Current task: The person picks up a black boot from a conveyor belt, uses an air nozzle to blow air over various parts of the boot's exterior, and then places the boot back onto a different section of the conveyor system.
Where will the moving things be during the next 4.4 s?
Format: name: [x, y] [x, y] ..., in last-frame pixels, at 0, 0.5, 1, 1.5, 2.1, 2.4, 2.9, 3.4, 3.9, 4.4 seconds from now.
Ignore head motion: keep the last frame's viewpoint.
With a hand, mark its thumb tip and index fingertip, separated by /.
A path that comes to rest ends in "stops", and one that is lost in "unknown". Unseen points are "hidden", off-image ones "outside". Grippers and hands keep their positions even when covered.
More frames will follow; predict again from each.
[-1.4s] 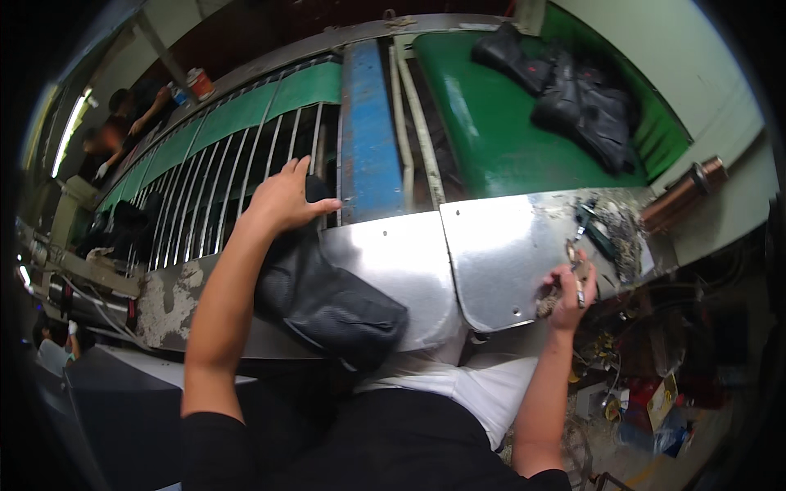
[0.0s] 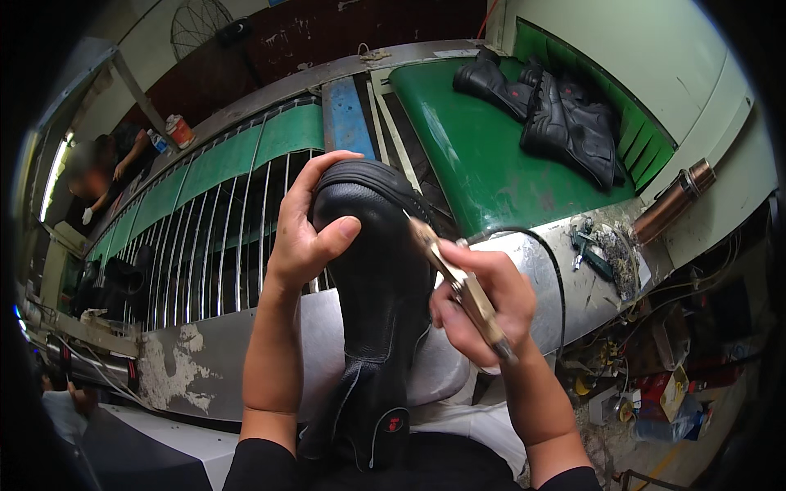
black leather boot: [372, 307] [370, 292] [356, 295] [337, 304] [305, 317] [274, 282] [309, 297] [325, 304] [330, 304] [334, 296]
metal air nozzle with hose: [461, 288] [449, 282] [436, 323] [440, 339] [433, 324] [414, 323] [423, 340] [429, 368] [433, 392] [446, 422]
left hand: [358, 223]/[352, 156] [358, 190]/[364, 143] [327, 171]/[341, 140] [289, 172]/[325, 171] [248, 253]/[274, 253] [227, 330]/[243, 323] [326, 418]/[350, 422] [350, 419]/[374, 423] [356, 418]/[381, 420] [362, 417]/[394, 420]
right hand: [448, 298]/[448, 241] [432, 294]/[441, 247] [425, 331]/[431, 295] [428, 350]/[427, 318] [422, 328]/[417, 302] [399, 324]/[398, 299] [408, 345]/[409, 317] [418, 376]/[414, 344] [426, 402]/[421, 369] [438, 428]/[435, 399]

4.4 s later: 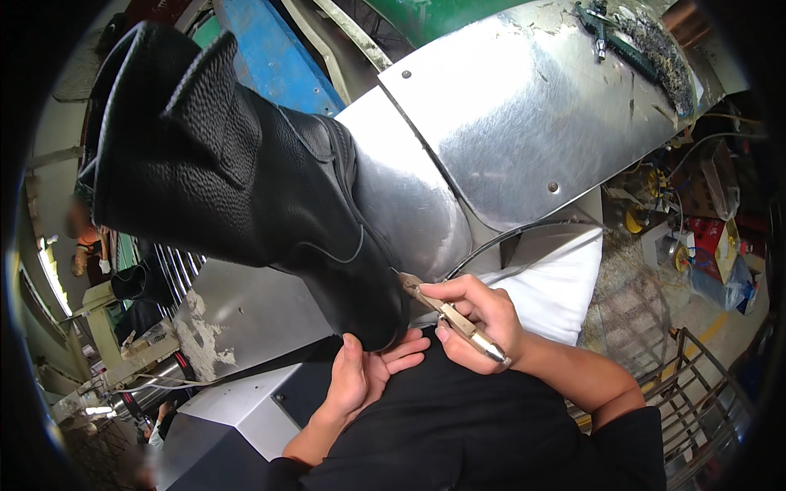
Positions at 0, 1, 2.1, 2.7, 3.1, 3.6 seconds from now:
black leather boot: [264, 190] [282, 157] [291, 178] [289, 205] [292, 204] [312, 181]
metal air nozzle with hose: [453, 319] [543, 293] [533, 106] [502, 218] [477, 98] [474, 163]
left hand: [344, 332]/[399, 315] [439, 240]/[508, 266] [228, 240]/[185, 217] [236, 299]/[195, 263] [216, 298]/[214, 239] [218, 275]/[227, 206]
right hand: [445, 328]/[429, 288] [523, 307]/[523, 253] [510, 110]/[497, 87] [477, 226]/[483, 175] [462, 111]/[484, 58] [435, 198]/[484, 107]

